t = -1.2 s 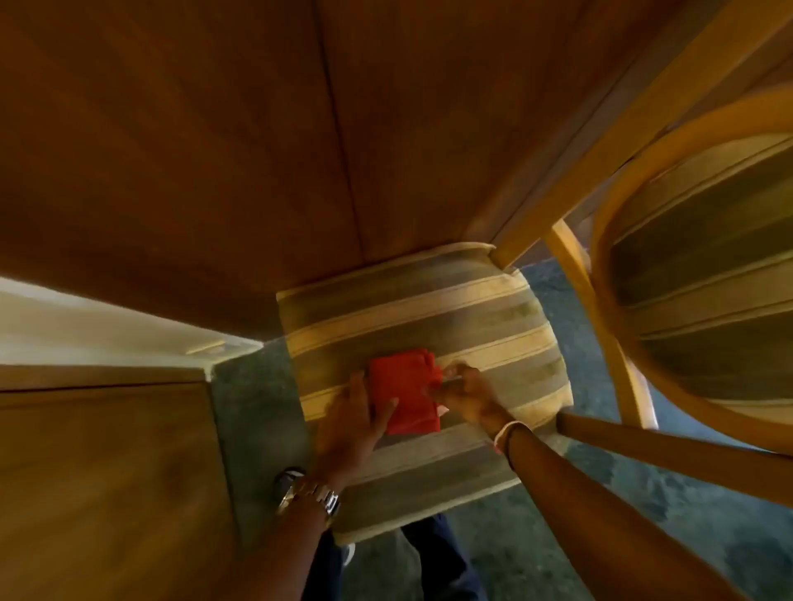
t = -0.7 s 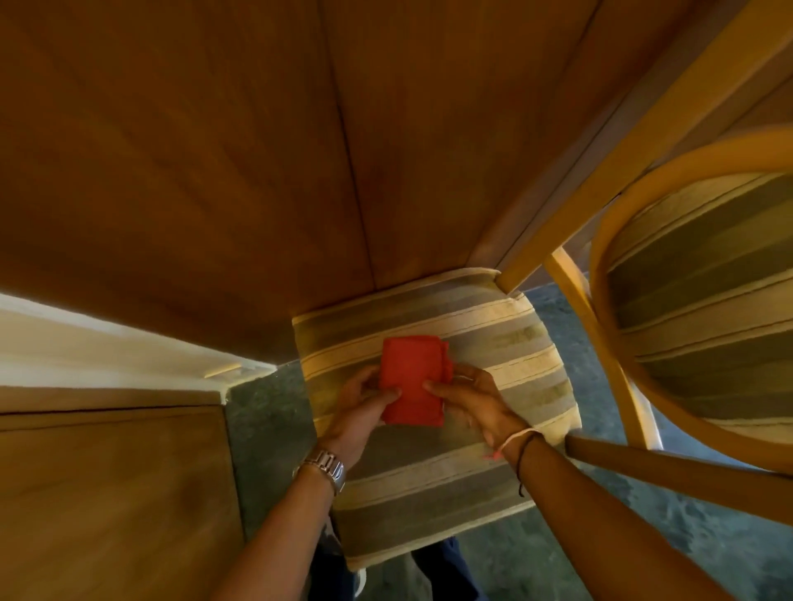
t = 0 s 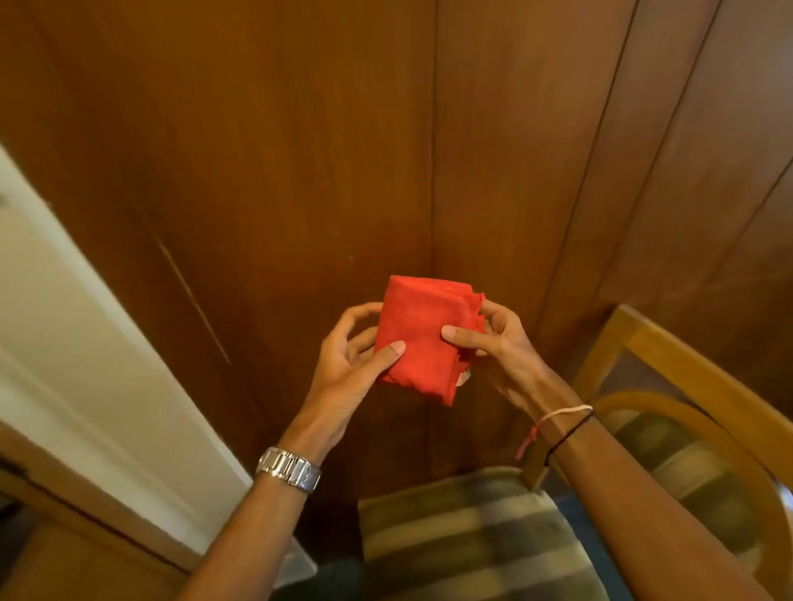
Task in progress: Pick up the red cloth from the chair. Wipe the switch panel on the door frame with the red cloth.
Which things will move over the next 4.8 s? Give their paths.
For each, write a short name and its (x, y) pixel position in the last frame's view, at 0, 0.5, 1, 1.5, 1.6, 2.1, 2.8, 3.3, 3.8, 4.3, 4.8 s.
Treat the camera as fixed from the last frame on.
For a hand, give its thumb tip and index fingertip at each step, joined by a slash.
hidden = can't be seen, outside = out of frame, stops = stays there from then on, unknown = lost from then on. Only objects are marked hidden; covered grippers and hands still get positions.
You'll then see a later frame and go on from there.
folded red cloth: (428, 336) (150, 175) outside outside outside outside outside outside outside outside outside
left hand: (405, 347)/(389, 311) (106, 191)/(72, 145) outside outside outside outside outside outside outside outside outside
right hand: (440, 340)/(438, 306) (201, 172)/(180, 112) outside outside outside outside outside outside outside outside outside

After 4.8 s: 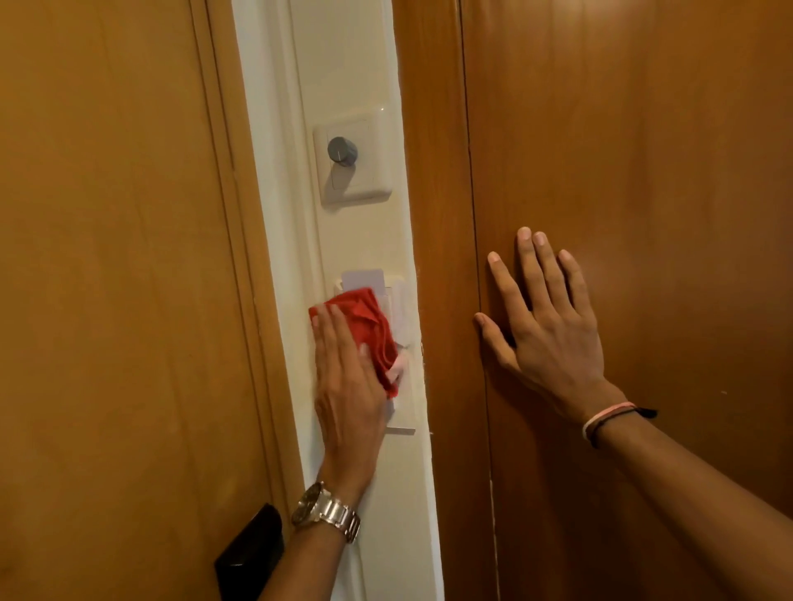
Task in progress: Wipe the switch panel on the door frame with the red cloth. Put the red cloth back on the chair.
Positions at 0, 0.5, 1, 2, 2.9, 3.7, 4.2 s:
folded red cloth: (357, 343) (366, 342) (368, 333) (405, 365) (598, 398) outside outside
left hand: (358, 347)/(325, 317) (375, 344)/(336, 315) (371, 335)/(335, 305) (391, 365)/(381, 327) (578, 374)/(554, 338) outside outside
right hand: (483, 310)/(503, 248) (482, 309)/(502, 248) (485, 309)/(505, 248) (485, 307)/(504, 249) (595, 402)/(635, 304) outside outside

